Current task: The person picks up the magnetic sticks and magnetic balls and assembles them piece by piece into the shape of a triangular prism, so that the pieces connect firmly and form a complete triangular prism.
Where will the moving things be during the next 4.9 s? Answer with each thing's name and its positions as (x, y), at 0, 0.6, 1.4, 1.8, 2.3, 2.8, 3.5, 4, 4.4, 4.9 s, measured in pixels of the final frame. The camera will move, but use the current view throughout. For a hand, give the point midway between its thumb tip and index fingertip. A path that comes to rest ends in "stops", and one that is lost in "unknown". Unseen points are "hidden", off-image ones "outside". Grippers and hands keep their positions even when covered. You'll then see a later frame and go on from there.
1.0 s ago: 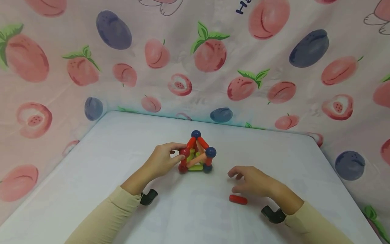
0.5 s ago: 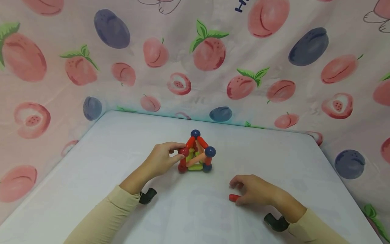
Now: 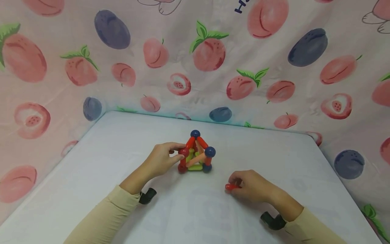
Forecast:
red magnetic stick: (233, 187) (214, 159) (200, 152) stops
right hand: (230, 188) (213, 160) (198, 152) (196, 152) (195, 153) (194, 154) (197, 151) (209, 153) stops

